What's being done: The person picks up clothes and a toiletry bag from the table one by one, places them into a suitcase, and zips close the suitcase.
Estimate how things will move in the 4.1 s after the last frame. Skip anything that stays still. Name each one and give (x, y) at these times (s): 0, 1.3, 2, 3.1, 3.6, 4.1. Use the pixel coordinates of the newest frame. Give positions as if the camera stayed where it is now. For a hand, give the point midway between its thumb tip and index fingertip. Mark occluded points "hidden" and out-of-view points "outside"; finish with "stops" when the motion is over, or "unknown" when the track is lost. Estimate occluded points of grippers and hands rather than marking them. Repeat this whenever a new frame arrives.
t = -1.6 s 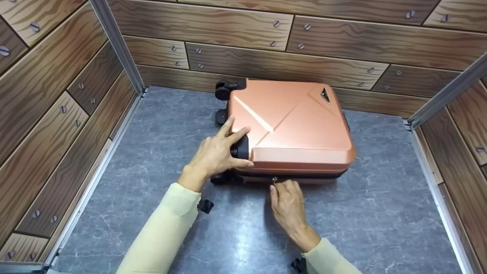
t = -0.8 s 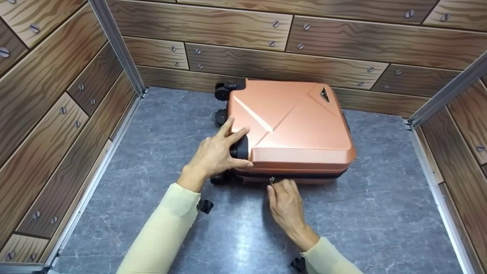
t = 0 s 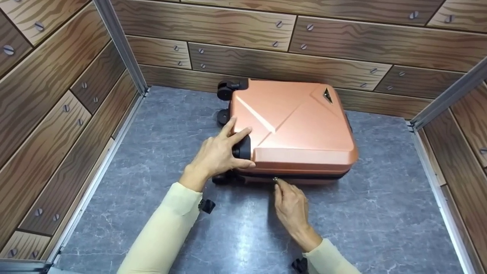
left hand: (260, 149) (260, 149) (259, 148) (247, 145) (243, 147) (248, 153)
right hand: (282, 185) (262, 189) (252, 188) (304, 168) (329, 159) (335, 153)

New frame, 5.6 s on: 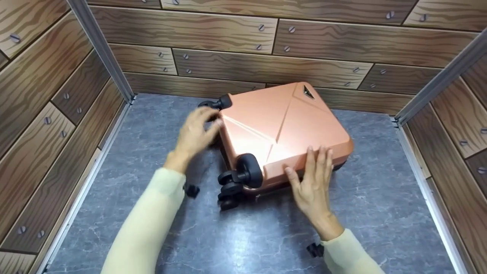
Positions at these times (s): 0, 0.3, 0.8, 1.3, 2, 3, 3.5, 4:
rose-gold hard-shell suitcase: (280, 137) (279, 137) (281, 138) (279, 135) (272, 134) stops
left hand: (228, 121) (222, 107) (221, 116) (219, 131) (216, 141) (236, 142) (236, 151) (245, 149)
right hand: (307, 161) (303, 167) (311, 163) (320, 149) (314, 152) (319, 142) (319, 137) (328, 142)

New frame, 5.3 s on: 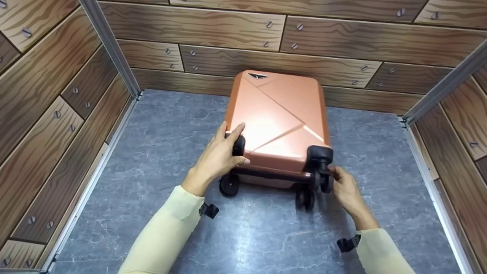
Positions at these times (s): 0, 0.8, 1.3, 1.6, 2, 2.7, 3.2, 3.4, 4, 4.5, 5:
left hand: (254, 145) (254, 143) (252, 142) (252, 142) (251, 141) (251, 143) (247, 143) (247, 142) (241, 142) stops
right hand: (329, 175) (330, 183) (323, 180) (318, 186) (312, 191) (308, 191) (304, 192) (301, 192) (304, 190) (301, 191) (289, 191)

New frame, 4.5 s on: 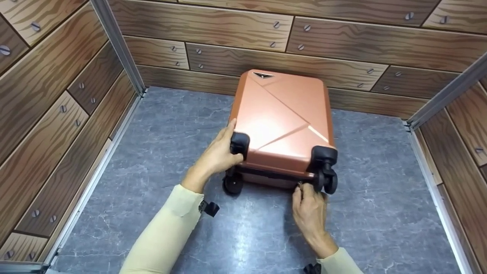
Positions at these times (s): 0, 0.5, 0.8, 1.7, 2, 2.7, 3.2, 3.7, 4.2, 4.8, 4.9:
left hand: (245, 141) (246, 139) (245, 139) (246, 142) (246, 141) (246, 142) (244, 143) (242, 148) (236, 168) (258, 182) (258, 183)
right hand: (305, 192) (293, 192) (289, 192) (265, 191) (264, 192) (257, 191) (274, 179) (315, 156) (312, 160) stops

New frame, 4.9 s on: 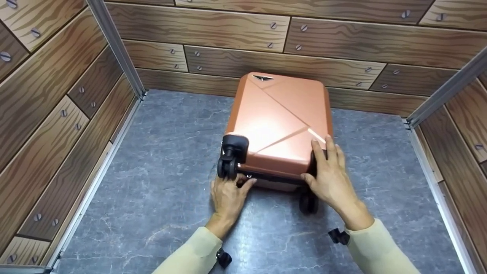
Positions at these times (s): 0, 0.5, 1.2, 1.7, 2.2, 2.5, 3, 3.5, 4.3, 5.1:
left hand: (258, 183) (256, 182) (254, 182) (250, 183) (247, 183) (251, 183) (243, 180) (230, 178) (238, 176) (226, 158)
right hand: (314, 160) (314, 161) (317, 161) (320, 161) (320, 161) (323, 160) stops

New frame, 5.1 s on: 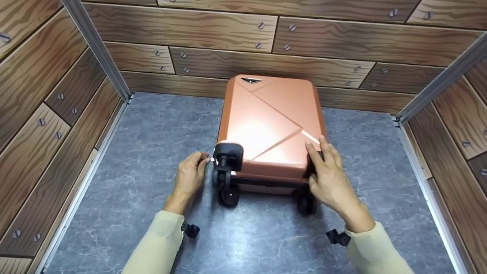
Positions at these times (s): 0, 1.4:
left hand: (216, 163) (221, 144)
right hand: (316, 163) (332, 151)

